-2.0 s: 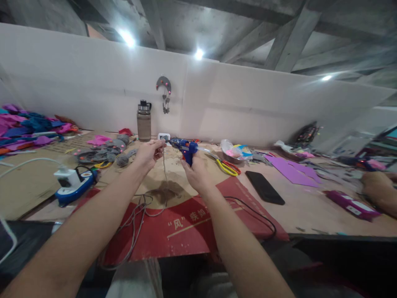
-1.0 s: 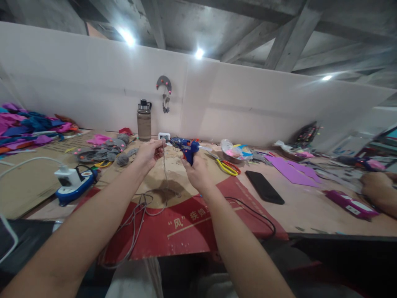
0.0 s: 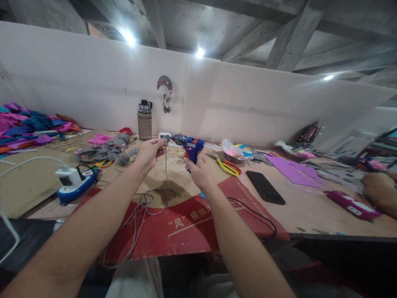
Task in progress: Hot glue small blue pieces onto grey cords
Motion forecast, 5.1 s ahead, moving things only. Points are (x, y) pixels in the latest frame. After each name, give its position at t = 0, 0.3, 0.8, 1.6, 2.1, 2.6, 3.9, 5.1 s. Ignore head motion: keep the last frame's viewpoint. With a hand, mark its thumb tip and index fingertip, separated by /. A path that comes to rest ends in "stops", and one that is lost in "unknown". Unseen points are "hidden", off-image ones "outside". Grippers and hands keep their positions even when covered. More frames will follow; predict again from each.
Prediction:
blue hot glue gun: (193, 148) (191, 148) (189, 148) (190, 150) (189, 150) (189, 150) (207, 167) (207, 167)
small blue-grey felt piece: (166, 141) (166, 142) (167, 141) (166, 141) (164, 142) (164, 142) (175, 142) (180, 146)
left hand: (169, 139)/(166, 143) (170, 139)/(167, 144) (171, 140)/(168, 144) (170, 139)/(167, 144) (167, 139)/(165, 141) (166, 139)/(165, 142) (176, 143)/(175, 141) (182, 148)/(181, 148)
right hand: (186, 157)/(186, 158) (185, 158)/(185, 158) (185, 158)/(185, 154) (185, 158)/(185, 151) (185, 159)/(185, 151) (184, 159)/(184, 152) (180, 145)/(179, 147) (183, 146)/(182, 148)

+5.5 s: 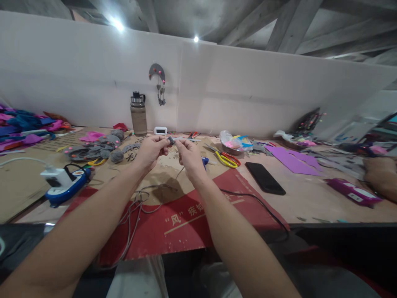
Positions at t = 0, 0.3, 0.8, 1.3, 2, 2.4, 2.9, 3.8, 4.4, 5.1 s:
small blue-grey felt piece: (172, 142) (171, 142) (173, 144) (167, 142) (164, 142) (164, 144) (163, 143) (166, 143) (171, 146) (175, 147)
left hand: (172, 141)/(171, 144) (173, 143)/(171, 145) (171, 146)/(170, 145) (166, 143)/(164, 144) (165, 142)/(163, 145) (165, 144)/(164, 147) (164, 143)/(162, 146) (167, 144)/(165, 147) (172, 146)/(171, 150) (176, 149)/(176, 150)
right hand: (177, 140)/(173, 144) (175, 143)/(174, 143) (176, 148)/(175, 144) (180, 144)/(178, 146) (176, 142)/(170, 142) (179, 141)/(174, 146) (176, 146)/(177, 151) (180, 145)/(179, 150) (174, 148)/(173, 148) (177, 148)/(177, 152)

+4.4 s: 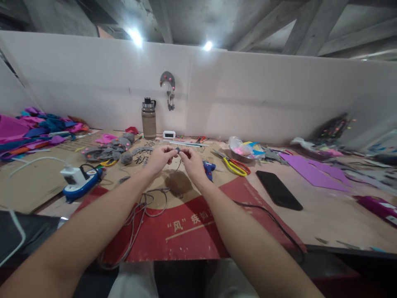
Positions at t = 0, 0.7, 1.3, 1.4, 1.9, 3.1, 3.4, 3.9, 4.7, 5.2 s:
left hand: (179, 151)/(177, 154) (182, 154)/(182, 155) (178, 148)/(177, 151) (178, 148)/(177, 152) (183, 153)/(182, 155) (177, 147)/(176, 150) (178, 146)/(177, 150) (179, 146)/(179, 152) (178, 147)/(178, 150) (175, 147)/(172, 148)
right hand: (180, 152)/(179, 152) (184, 153)/(184, 156) (181, 150)/(182, 153) (182, 150)/(182, 152) (183, 151)/(184, 153) (190, 147)/(186, 152) (186, 150)/(185, 150) (183, 148)/(183, 154) (182, 151)/(182, 154) (180, 153)/(179, 157)

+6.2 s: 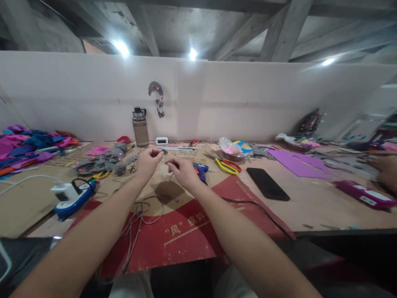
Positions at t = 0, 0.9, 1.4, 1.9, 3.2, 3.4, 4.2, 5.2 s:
small blue-grey felt piece: (164, 152) (158, 146) (159, 146) (157, 147) (160, 152) stops
scissors with yellow and red handles: (223, 165) (223, 165) (218, 162) hidden (191, 163) (190, 163) (190, 164) (187, 167)
left hand: (163, 152)/(163, 153) (158, 146)/(156, 148) (159, 146)/(158, 148) (158, 147)/(157, 149) (161, 149)/(160, 152) stops
right hand: (169, 163)/(165, 165) (218, 152)/(216, 150) (224, 164)/(227, 163) unknown

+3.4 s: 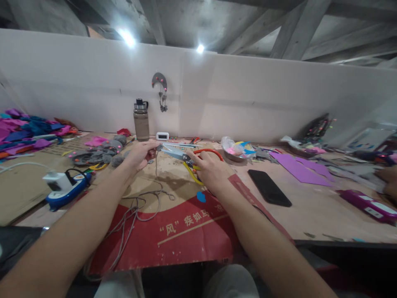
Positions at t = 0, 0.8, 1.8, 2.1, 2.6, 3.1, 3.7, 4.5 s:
small blue-grey felt piece: (159, 147) (160, 147) (160, 147) (161, 148) (154, 142) (156, 141) (174, 151) hidden
scissors with yellow and red handles: (190, 161) (190, 162) (187, 164) (187, 165) (182, 177) (169, 193) (173, 191) (173, 191)
left hand: (161, 144)/(159, 146) (162, 145)/(159, 148) (161, 144)/(159, 147) (161, 144)/(160, 146) (154, 139)/(155, 139) (156, 142)/(156, 139) (173, 149)/(176, 146) (160, 141)/(162, 150)
right hand: (198, 166)/(189, 153) (197, 165)/(188, 154) (191, 170)/(185, 156) (192, 171)/(184, 157) (185, 179)/(178, 168) (176, 199)/(170, 191) (179, 149)/(178, 153) (169, 171)/(165, 172)

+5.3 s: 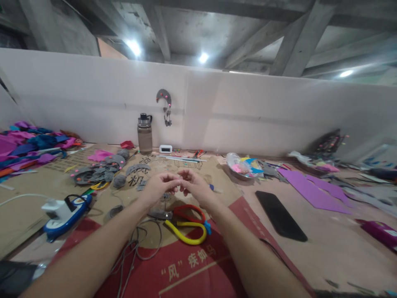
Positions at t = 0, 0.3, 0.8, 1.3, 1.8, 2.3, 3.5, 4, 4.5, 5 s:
left hand: (183, 182)/(181, 182) (188, 188)/(184, 192) (181, 179)/(182, 185) (181, 186)/(181, 187) (178, 179)/(178, 180) (181, 179)/(179, 182) (184, 180)/(183, 181) (183, 180)/(179, 186) (177, 173)/(178, 177) (182, 179)/(181, 186)
right hand: (179, 181)/(179, 175) (182, 189)/(175, 176) (184, 177)/(180, 175) (183, 184)/(180, 187) (186, 181)/(185, 185) (183, 179)/(180, 176) (183, 178)/(185, 184) (180, 178)/(184, 179) (184, 177)/(181, 174) (187, 178)/(186, 183)

